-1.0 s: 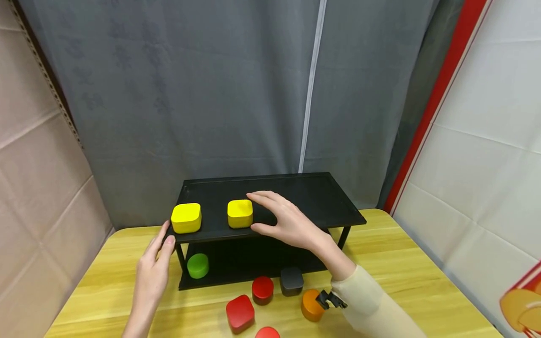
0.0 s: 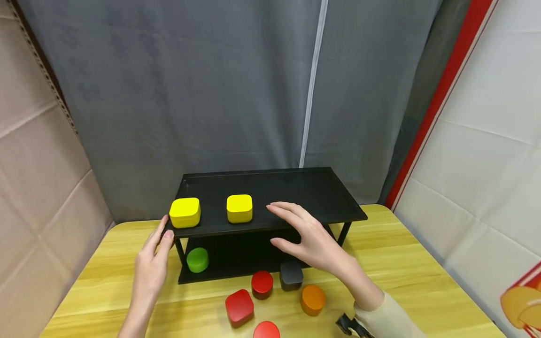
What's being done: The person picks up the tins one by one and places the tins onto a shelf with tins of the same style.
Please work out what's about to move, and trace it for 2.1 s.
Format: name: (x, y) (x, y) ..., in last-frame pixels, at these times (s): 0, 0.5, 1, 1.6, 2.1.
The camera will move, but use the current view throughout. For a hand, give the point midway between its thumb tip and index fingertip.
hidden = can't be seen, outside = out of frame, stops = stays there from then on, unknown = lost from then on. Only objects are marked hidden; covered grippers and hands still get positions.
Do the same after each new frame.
right hand: (268, 227) (277, 237) (282, 249) (285, 258) (287, 263)

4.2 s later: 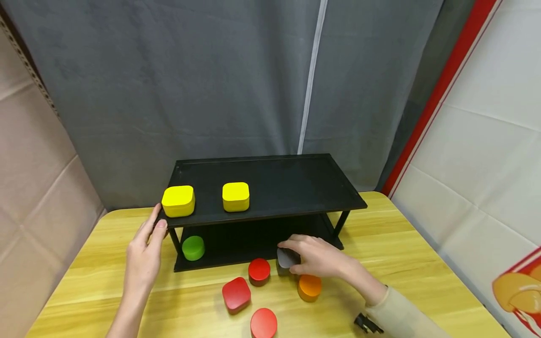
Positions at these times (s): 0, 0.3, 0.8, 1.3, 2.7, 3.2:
black square tin: (288, 261) (289, 259) (293, 251) (296, 243) (295, 201) (292, 195)
right hand: (284, 262) (286, 261) (288, 253) (291, 246) (289, 202) (286, 195)

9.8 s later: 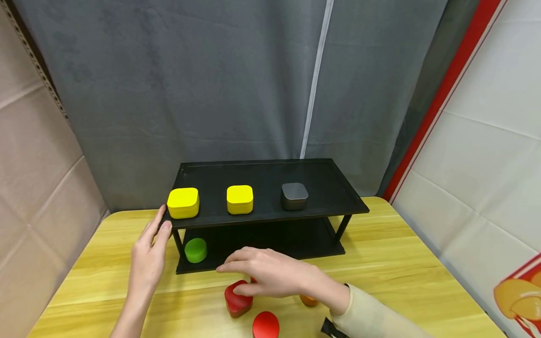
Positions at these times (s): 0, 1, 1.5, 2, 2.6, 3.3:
red square tin: (238, 299) (238, 299) (237, 299) (237, 299) (241, 288) hidden
right hand: (225, 286) (227, 304) (231, 304) (231, 303) (233, 292) unknown

